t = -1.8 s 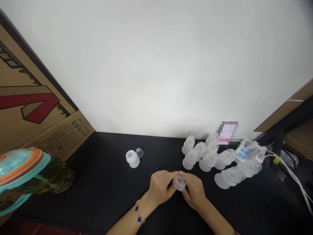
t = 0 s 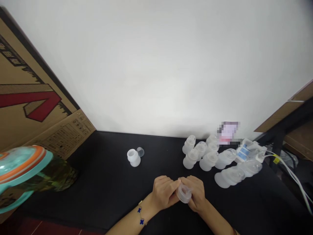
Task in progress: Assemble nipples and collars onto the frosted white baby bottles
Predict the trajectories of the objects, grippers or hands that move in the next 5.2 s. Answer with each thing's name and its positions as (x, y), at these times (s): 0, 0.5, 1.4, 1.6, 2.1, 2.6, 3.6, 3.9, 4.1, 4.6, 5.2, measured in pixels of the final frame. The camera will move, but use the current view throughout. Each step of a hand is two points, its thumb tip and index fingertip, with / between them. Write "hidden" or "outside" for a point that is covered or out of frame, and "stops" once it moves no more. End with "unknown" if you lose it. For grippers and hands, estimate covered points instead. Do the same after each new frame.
frosted white collar with clear nipple: (184, 193) (184, 191) (180, 170) (178, 170) (175, 170) (176, 172) (178, 167) (178, 168) (178, 169) (178, 172) (178, 172)
left hand: (180, 192)/(182, 183) (182, 189)/(181, 183) (178, 175)/(176, 182) (179, 174)/(179, 182) (177, 173)/(175, 182) (177, 177)/(176, 189) (178, 170)/(177, 166) (177, 168)/(180, 165) (177, 168)/(179, 166) (177, 170)/(179, 169) (177, 170)/(179, 170)
right hand: (185, 190)/(178, 184) (185, 191)/(178, 189) (180, 174)/(179, 182) (179, 174)/(178, 183) (178, 175)/(175, 178) (180, 173)/(181, 184) (180, 170)/(177, 165) (180, 170)/(177, 164) (181, 170)/(177, 165) (180, 171)/(176, 168) (180, 172)/(176, 169)

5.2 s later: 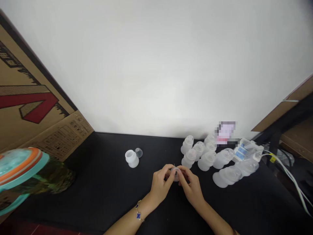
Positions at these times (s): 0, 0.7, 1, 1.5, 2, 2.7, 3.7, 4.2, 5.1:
left hand: (175, 170)/(177, 171) (175, 171)/(176, 171) (174, 171)/(176, 171) (174, 171)/(176, 171) (174, 171)/(176, 171) (176, 172)/(174, 164) (173, 170)/(176, 169) (173, 170)/(176, 169) (173, 172)/(174, 175)

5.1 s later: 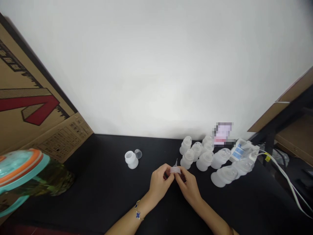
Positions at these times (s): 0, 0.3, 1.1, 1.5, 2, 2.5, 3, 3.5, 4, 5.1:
right hand: (175, 172)/(173, 173) (175, 172)/(174, 174) (175, 173)/(175, 176) (175, 172)/(176, 178) (175, 172)/(178, 180) (175, 172)/(174, 172) (175, 171)/(173, 172) (175, 172)/(173, 172) (174, 172)/(173, 174) (174, 172)/(174, 176)

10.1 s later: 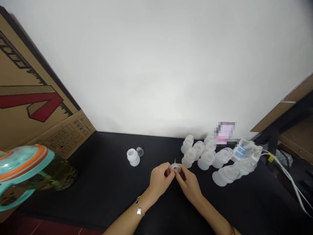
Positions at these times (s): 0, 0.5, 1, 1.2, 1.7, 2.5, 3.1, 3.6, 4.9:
left hand: (172, 169)/(169, 176) (174, 168)/(174, 169) (172, 169)/(173, 173) (173, 170)/(173, 174) (173, 170)/(171, 176) (172, 170)/(171, 176) (173, 170)/(170, 177) (172, 170)/(170, 177) (173, 167)/(175, 168)

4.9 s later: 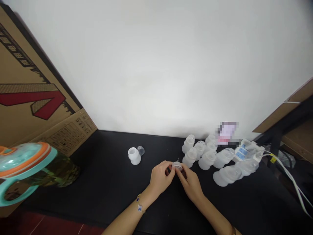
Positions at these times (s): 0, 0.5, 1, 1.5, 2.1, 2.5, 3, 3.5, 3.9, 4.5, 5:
left hand: (173, 167)/(176, 168) (174, 167)/(174, 173) (174, 170)/(173, 175) (174, 170)/(172, 175) stops

